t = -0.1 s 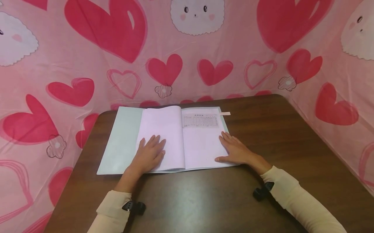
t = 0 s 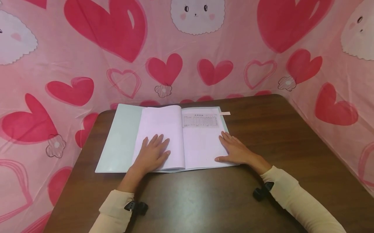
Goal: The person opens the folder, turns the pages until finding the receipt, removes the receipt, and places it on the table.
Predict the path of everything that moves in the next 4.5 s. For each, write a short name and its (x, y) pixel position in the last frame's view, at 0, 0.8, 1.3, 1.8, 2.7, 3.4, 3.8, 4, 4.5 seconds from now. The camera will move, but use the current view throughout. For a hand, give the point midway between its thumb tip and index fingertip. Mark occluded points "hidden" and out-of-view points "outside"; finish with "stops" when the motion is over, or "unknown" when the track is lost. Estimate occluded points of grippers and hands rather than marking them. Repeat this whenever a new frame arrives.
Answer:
left hand: (169, 147) (184, 158) (184, 159) unknown

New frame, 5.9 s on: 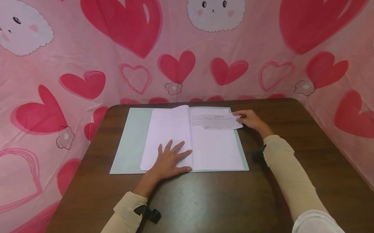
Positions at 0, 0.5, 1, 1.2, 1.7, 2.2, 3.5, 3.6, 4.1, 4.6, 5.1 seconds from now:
small printed paper receipt: (222, 122) (229, 122) (234, 122) (236, 122) (242, 122) (248, 123) (260, 123) (261, 123) (263, 123) stops
right hand: (236, 116) (242, 116) (248, 117) (250, 117) (256, 117) (262, 118) (277, 119) (277, 118) (280, 118) stops

